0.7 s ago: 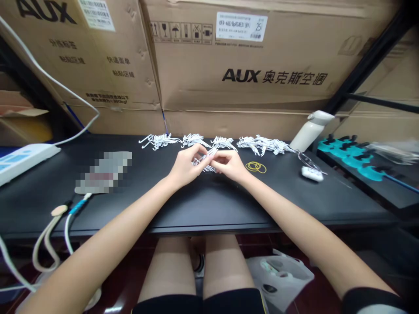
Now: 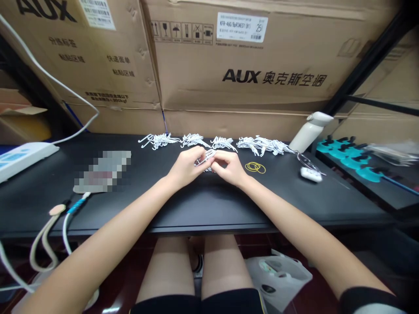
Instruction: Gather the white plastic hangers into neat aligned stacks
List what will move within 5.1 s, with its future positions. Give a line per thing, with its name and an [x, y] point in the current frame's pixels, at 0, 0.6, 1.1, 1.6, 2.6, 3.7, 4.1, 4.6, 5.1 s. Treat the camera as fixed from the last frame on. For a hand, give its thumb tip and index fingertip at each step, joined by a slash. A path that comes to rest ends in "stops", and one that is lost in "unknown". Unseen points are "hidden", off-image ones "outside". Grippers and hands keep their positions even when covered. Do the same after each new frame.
bunch of white plastic hangers: [206, 157] [195, 152] [200, 155] [199, 155] [199, 155] [201, 153] [193, 149] [195, 151] [198, 153]
white plastic hanger: hidden [205, 167] [209, 166] [216, 165] [207, 156] hidden hidden hidden hidden
left hand: [213, 159]/[202, 164] [199, 143]/[192, 154] [208, 152]/[199, 161] [206, 150]/[196, 159] [204, 147]/[197, 157] [206, 147]/[192, 155] [195, 138]/[185, 150] [200, 142]/[189, 152] [203, 144]/[191, 153]
right hand: [212, 163]/[209, 167] [207, 168]/[206, 168] [210, 168]/[209, 169] [218, 163]/[222, 164] [208, 155]/[211, 156] [212, 150]/[210, 155] [211, 165]/[210, 164] [209, 169]/[207, 170] [208, 166]/[210, 168]

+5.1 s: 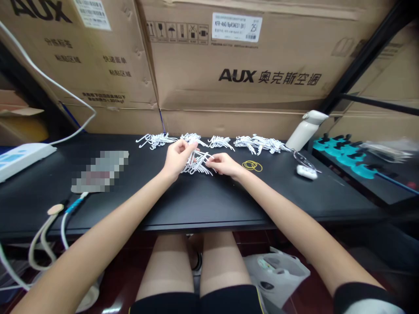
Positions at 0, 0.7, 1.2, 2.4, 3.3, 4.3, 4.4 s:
bunch of white plastic hangers: [194, 152] [196, 153] [198, 155] [201, 153] stops
white plastic hanger: [206, 165] [208, 155] [208, 158] hidden hidden hidden hidden
left hand: [199, 144]/[188, 152] [201, 145]/[189, 153] [203, 147]/[191, 154] [206, 151]/[194, 157] stops
right hand: [205, 165]/[207, 167] [214, 156]/[215, 159] [212, 158]/[214, 160] [207, 159]/[208, 164] [216, 143]/[218, 150] [214, 143]/[214, 147] [214, 144]/[213, 148]

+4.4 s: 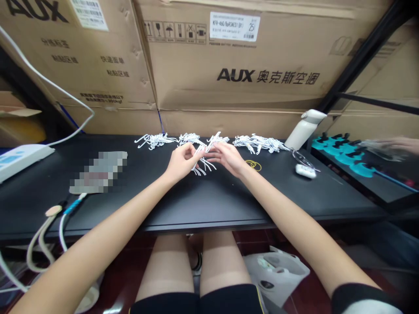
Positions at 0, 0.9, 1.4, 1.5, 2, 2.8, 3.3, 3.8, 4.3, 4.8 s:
right hand: [212, 144]/[212, 147] [206, 148]/[208, 157] [205, 148]/[206, 158] [205, 148]/[206, 159] [201, 156]/[201, 167] [202, 158]/[203, 172] [202, 161]/[205, 172] stops

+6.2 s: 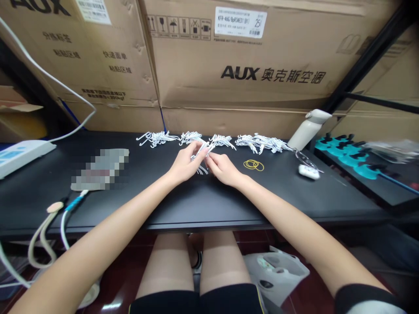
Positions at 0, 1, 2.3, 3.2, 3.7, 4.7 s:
left hand: [208, 150]/[207, 153] [209, 152]/[207, 156] [205, 149]/[203, 158] [208, 154]/[206, 161] stops
right hand: [205, 157]/[210, 168] [204, 159]/[207, 171] [203, 163]/[205, 172] stops

